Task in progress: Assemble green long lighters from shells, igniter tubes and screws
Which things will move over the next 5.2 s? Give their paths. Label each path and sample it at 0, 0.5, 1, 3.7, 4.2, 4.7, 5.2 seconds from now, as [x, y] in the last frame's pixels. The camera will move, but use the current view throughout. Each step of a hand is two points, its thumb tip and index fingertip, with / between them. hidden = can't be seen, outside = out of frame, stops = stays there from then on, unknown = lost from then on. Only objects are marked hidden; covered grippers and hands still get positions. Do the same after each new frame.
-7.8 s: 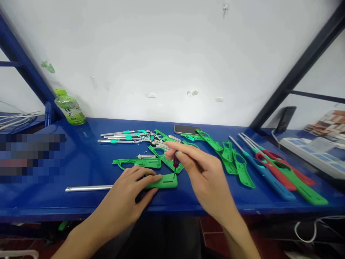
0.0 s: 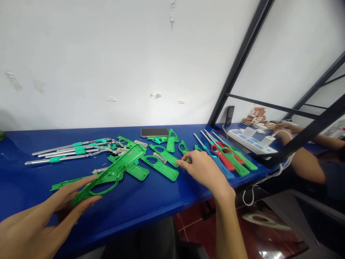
green lighter shell half: hidden [119, 177] [120, 180] hidden [135, 201] stops
right hand: [178, 161]/[181, 166] [188, 157]/[190, 160] [187, 158]/[190, 161] [190, 151]/[191, 155] [194, 146]/[194, 150] [192, 143]/[191, 148] [197, 144]/[189, 137]

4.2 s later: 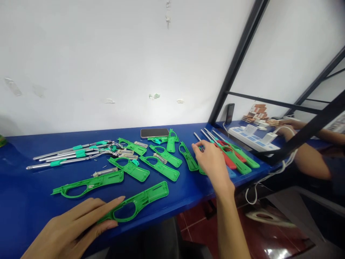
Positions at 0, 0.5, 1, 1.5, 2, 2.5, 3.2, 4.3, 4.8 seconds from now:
small red-handled screwdriver: hidden hidden hidden [186, 141] [195, 142] [187, 142] [188, 145] [198, 144] [192, 154]
green lighter shell half: [136, 203] [135, 201] [136, 200] [135, 197] stops
left hand: [111, 225]/[122, 200] [114, 223]/[123, 199] [118, 218]/[125, 198] [117, 215]/[124, 192] [116, 217]/[122, 194] [115, 218]/[121, 195] [116, 218]/[121, 196] [112, 220]/[120, 197] unknown
right hand: [194, 145]/[194, 150] [192, 143]/[191, 147] [197, 143]/[189, 136] [186, 139]/[184, 141] [197, 131]/[196, 136] [189, 137]/[187, 140] [189, 139]/[188, 145] [203, 143]/[201, 143] [198, 148]/[198, 154]

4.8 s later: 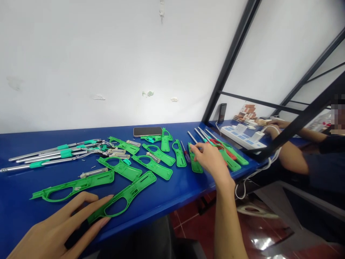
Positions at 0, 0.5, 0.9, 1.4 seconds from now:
right hand: [191, 146]/[191, 152] [193, 156]/[199, 155] [191, 157]/[198, 161] [193, 155]/[198, 160]

